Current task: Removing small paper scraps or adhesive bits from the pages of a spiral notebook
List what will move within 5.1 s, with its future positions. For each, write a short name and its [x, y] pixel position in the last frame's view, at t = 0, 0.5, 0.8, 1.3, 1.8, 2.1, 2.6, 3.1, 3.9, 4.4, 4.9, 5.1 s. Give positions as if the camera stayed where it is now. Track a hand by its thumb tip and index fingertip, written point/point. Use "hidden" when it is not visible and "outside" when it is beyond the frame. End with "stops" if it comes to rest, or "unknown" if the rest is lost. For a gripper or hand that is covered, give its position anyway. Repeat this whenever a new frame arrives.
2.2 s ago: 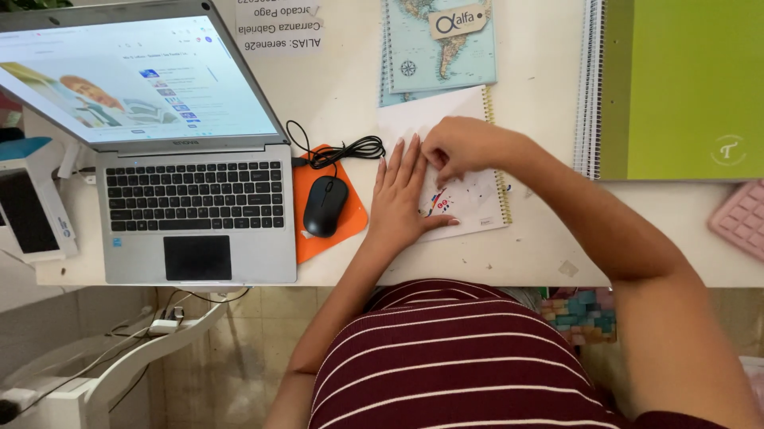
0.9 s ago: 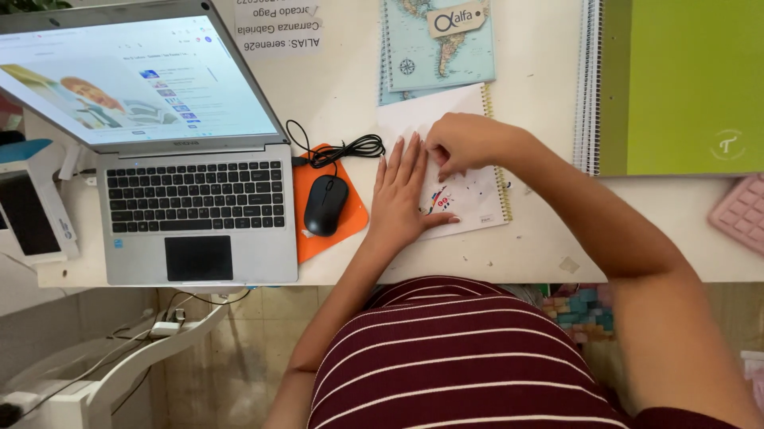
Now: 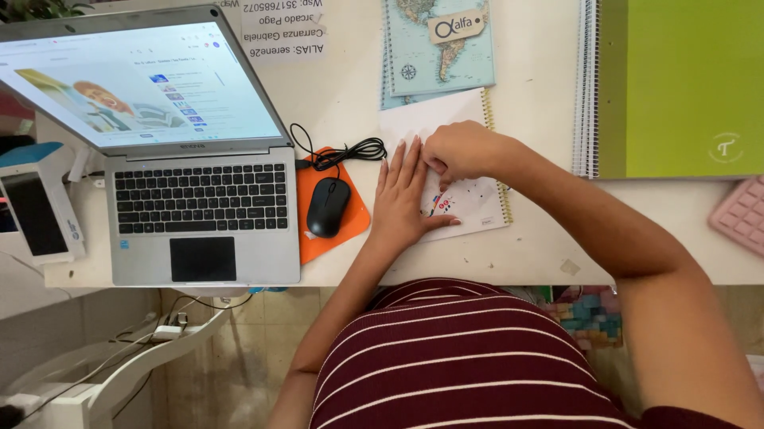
small sticker scrap: hidden hidden hidden hidden [436, 203] [456, 194] [501, 174] [523, 175] [511, 185] [511, 185] [511, 185] hidden
left hand: [460, 225]/[426, 148] [461, 225]/[426, 148] [461, 225]/[426, 148] [456, 224]/[424, 149] [444, 248]/[434, 160] [444, 239]/[435, 160] [459, 207]/[461, 197] [444, 189]/[449, 186] [432, 185]/[432, 184] [465, 212]/[432, 152] [441, 188]/[437, 161] [426, 183]/[436, 161]
right hand: [445, 190]/[449, 175] [448, 186]/[457, 170] [447, 197]/[449, 179] [442, 202]/[441, 187] [433, 201]/[442, 199] [457, 195]/[456, 194] [505, 176]/[515, 159] [526, 176]/[525, 171] [475, 208]/[481, 210] [473, 210]/[480, 211] [470, 213]/[480, 213] [465, 204]/[473, 221]

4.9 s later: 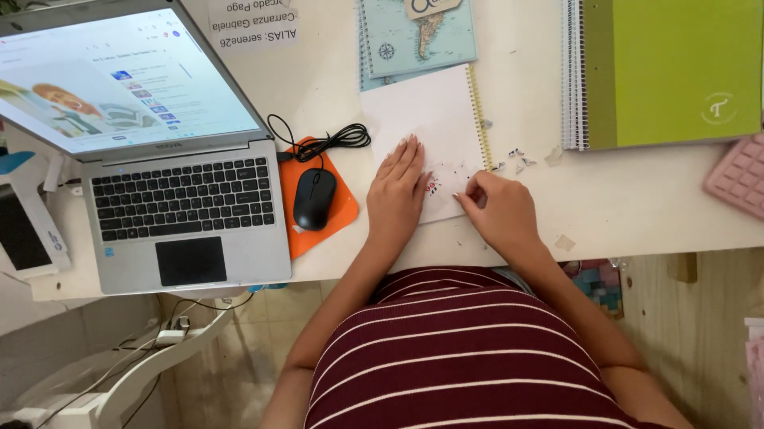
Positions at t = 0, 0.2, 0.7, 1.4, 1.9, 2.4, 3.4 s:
left hand: [430, 173]/[423, 146] [414, 169]/[423, 146] stops
right hand: [460, 197]/[471, 196] [455, 188]/[464, 205] [449, 185]/[461, 198] [452, 183]/[464, 193] [449, 185]/[462, 194] stops

